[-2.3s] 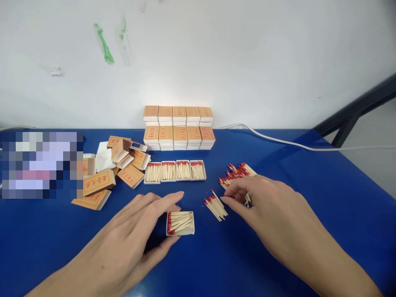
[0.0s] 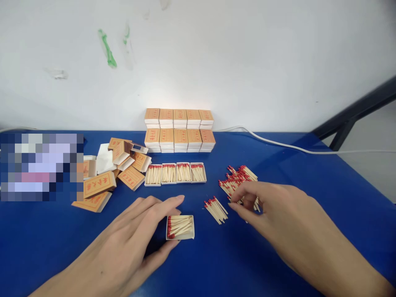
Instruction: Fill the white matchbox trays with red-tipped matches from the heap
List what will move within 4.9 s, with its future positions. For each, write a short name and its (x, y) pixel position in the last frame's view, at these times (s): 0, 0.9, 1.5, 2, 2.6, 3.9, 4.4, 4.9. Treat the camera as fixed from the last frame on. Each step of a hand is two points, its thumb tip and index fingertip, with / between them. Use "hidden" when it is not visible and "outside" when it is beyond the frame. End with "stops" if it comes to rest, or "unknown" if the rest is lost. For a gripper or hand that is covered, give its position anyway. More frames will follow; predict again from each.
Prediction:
white matchbox tray with matches: (180, 227) (180, 228) (180, 227) (180, 228) (180, 228) (174, 230) (174, 218) (176, 220)
small bunch of red-tipped matches: (216, 210) (216, 210) (213, 216) (210, 219) (213, 217) (183, 228) hidden hidden
left hand: (168, 232)/(183, 201) (169, 233)/(184, 200) (170, 231)/(185, 198) (170, 233)/(185, 200) (170, 231)/(185, 196) (169, 236)/(173, 182) (166, 226)/(173, 222) (168, 226)/(167, 219)
right hand: (239, 202)/(236, 207) (223, 195)/(228, 207) (216, 213)/(220, 221) (214, 220)/(216, 232) (219, 221)/(228, 234) (185, 231)/(185, 239) (208, 224)/(202, 218) (205, 230)/(209, 236)

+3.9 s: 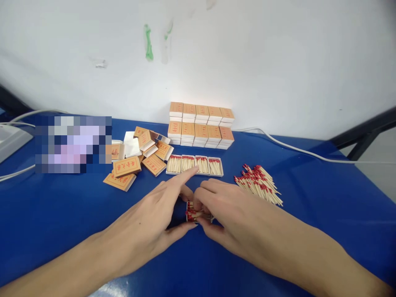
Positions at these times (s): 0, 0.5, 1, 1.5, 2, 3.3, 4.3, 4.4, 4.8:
white matchbox tray with matches: (195, 212) (195, 201) (196, 204) (197, 205) (197, 203) stops
loose matchstick: (215, 214) (215, 214) (217, 218) (210, 230) (204, 227) (206, 200) (202, 199) (205, 206) (206, 204)
left hand: (188, 218)/(197, 169) (187, 208)/(195, 205) (188, 209)/(188, 202) (191, 210)/(189, 208) (192, 204)/(191, 207) (191, 194)/(198, 195) (192, 210)/(201, 179) (192, 210)/(200, 177) (189, 209)/(199, 175)
right hand: (203, 215)/(204, 222) (225, 211)/(219, 206) (223, 216)/(225, 222) (218, 229)/(217, 232) (211, 226)/(209, 229) (218, 201)/(215, 209) (204, 200)/(202, 203) (203, 203)/(203, 208) (209, 201)/(207, 200)

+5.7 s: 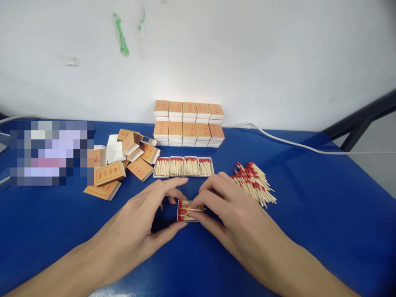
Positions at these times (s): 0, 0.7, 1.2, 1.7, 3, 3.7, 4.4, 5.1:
white matchbox tray with matches: (190, 210) (188, 212) (186, 212) (180, 204) (181, 215) (184, 211) (225, 161) (221, 167)
single red-tipped match: hidden hidden hidden (240, 181) (178, 207) hidden hidden hidden
left hand: (179, 217)/(188, 182) (178, 217)/(188, 182) (177, 217)/(188, 182) (172, 210)/(182, 208) (174, 219)/(184, 186) (172, 222)/(181, 181) (166, 199)/(175, 196) (169, 201)/(178, 198)
right hand: (195, 207)/(193, 213) (194, 205)/(193, 212) (194, 207)/(193, 214) (232, 178)/(239, 183) (192, 205)/(190, 213) (193, 220)/(187, 207) (219, 157)/(223, 154) (224, 159)/(213, 158)

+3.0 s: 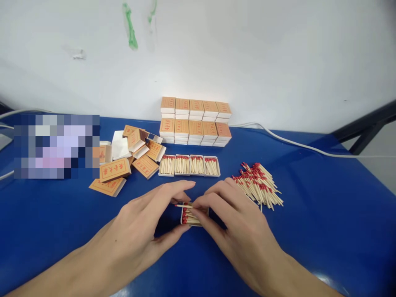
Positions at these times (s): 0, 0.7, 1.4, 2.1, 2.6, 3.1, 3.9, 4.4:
white matchbox tray with matches: (193, 214) (195, 211) (233, 161) (229, 167) stops
empty white matchbox tray: (120, 148) (120, 148) (120, 148) (120, 148) (120, 148) (113, 151) (102, 154) (100, 157)
left hand: (180, 218)/(192, 185) (178, 220)/(188, 179) (173, 198)/(182, 195) (175, 200)/(185, 196) (175, 201)/(184, 196) (137, 157)/(135, 153) (122, 149)/(120, 153) (122, 150)/(121, 156)
right hand: (199, 204)/(197, 212) (199, 219)/(193, 206) (226, 156)/(230, 153) (231, 158)/(219, 157) (230, 157)/(220, 156) (230, 154)/(223, 154) (237, 154)/(229, 156) (235, 156)/(227, 157)

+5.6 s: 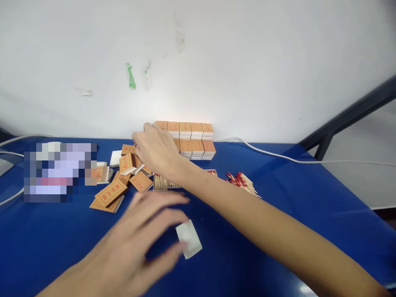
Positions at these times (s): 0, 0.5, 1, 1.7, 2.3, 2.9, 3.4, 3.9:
empty white matchbox tray: (189, 239) (187, 239) (187, 239) (189, 231) (187, 228) stops
orange matchbox sleeve: (96, 174) (96, 174) (96, 174) (96, 174) (96, 174) (104, 174) stops
left hand: (173, 228)/(181, 219) (109, 172)/(115, 177) (126, 166)/(110, 150) (182, 237)/(197, 216) (94, 154)/(97, 153) (107, 160)/(104, 161) (113, 158)/(103, 159) (122, 170)/(113, 158)
right hand: (141, 141)/(138, 147) (138, 144)/(140, 150) (212, 162)/(206, 167) (210, 193)/(218, 203) (214, 186)/(214, 195) (216, 184)/(217, 195) (216, 185)/(219, 196) (216, 185)/(219, 197)

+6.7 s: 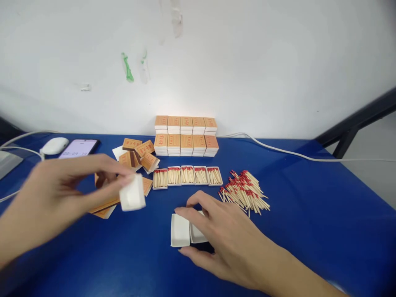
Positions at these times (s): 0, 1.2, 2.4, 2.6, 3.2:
empty white matchbox tray: (180, 230) (169, 216) (145, 204) stops
empty white matchbox tray: hidden (140, 206) (128, 205) stops
right hand: (182, 250)/(177, 215) (168, 231)/(171, 202) (146, 218)/(155, 204) (143, 221)/(156, 206) (236, 179)/(230, 180)

